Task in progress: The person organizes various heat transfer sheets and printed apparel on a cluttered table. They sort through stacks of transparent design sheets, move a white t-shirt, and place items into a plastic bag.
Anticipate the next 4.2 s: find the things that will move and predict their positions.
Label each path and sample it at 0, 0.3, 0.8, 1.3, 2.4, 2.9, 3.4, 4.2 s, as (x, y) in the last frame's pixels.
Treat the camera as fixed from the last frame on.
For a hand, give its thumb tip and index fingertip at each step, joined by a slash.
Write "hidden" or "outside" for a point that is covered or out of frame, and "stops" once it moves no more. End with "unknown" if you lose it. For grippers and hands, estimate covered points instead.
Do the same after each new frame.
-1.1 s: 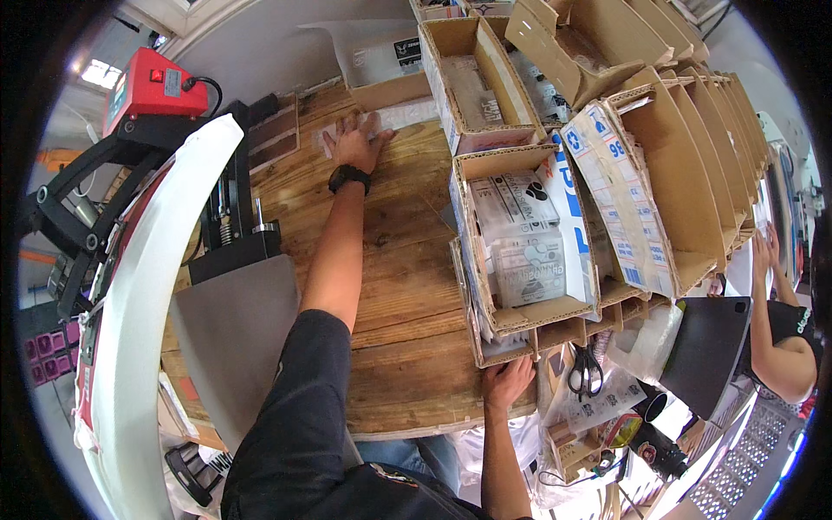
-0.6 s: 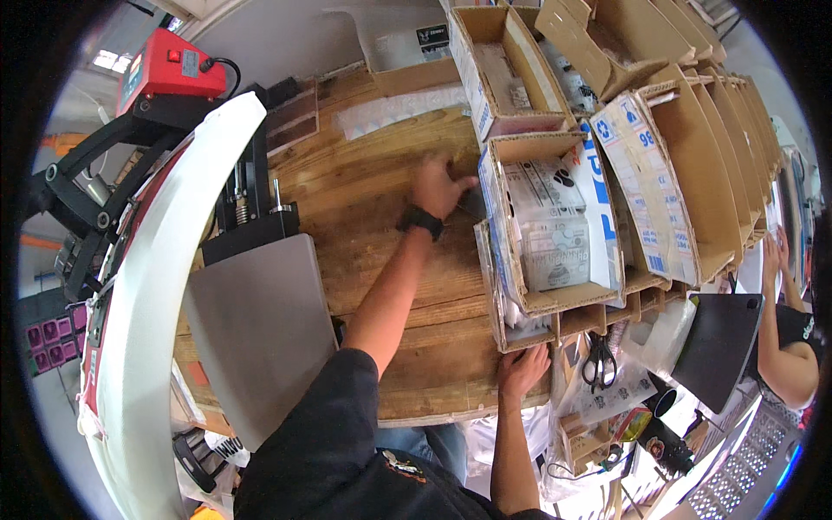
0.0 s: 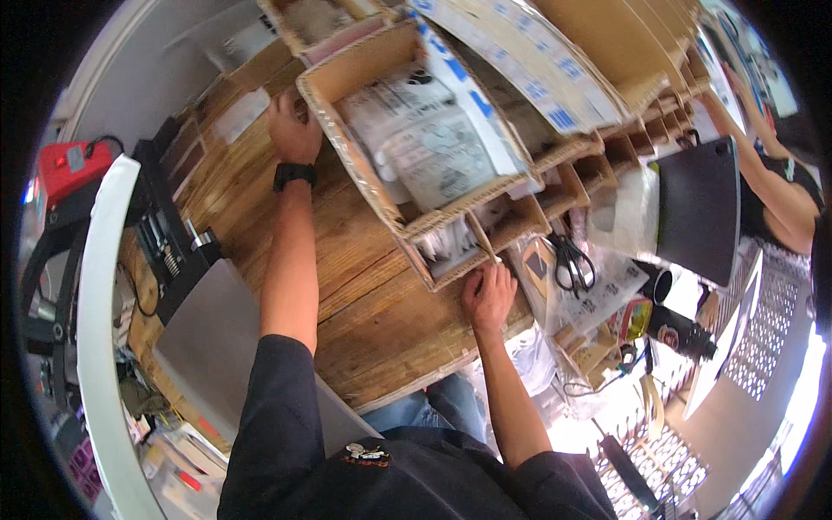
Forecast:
large translucent plastic bag: (520, 368) (520, 368) (520, 368) (520, 368) (520, 368) (520, 368) (520, 368) (508, 354)
left hand: (311, 102)/(288, 99) (318, 154)/(303, 145) (466, 252)/(466, 234) (452, 325)/(439, 303) (454, 268)/(449, 266) (495, 346)/(500, 334) (435, 335)/(427, 335) (498, 376)/(506, 367)
right hand: (479, 275)/(483, 270) (470, 276)/(477, 268) (473, 276)/(485, 254) (517, 430)/(516, 426) (469, 432)/(465, 430) (508, 396)/(525, 393) (502, 389)/(518, 384) (510, 386)/(514, 385)

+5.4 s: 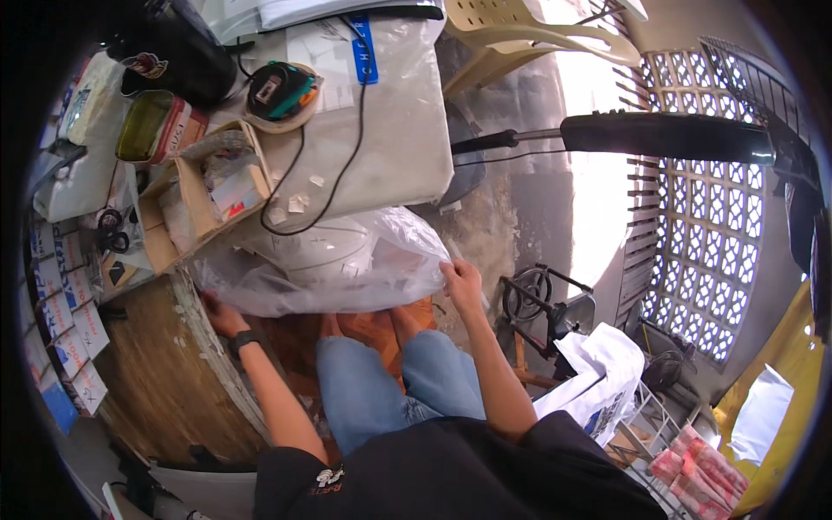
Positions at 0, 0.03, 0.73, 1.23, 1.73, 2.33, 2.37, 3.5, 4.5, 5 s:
large translucent plastic bag: (325, 263) (324, 262) (295, 212) (295, 212) (295, 212) (295, 212) (295, 212) (310, 217) hidden hidden
left hand: (211, 287)/(215, 286) (208, 288)/(212, 286) (427, 291)/(429, 282) (432, 241)/(426, 239) (409, 189)/(397, 188) (444, 205)/(429, 206) (443, 204)/(429, 205) (323, 225)/(312, 228) (535, 359)/(532, 352) (534, 293)/(536, 286)
right hand: (437, 266)/(439, 277) (439, 270)/(441, 280) (469, 347)/(463, 358) (464, 309)/(455, 318) (460, 301)/(453, 305) (469, 278)/(468, 285) (468, 276)/(466, 283) (326, 260)/(328, 251) (545, 468)/(556, 463) (527, 494)/(531, 492)

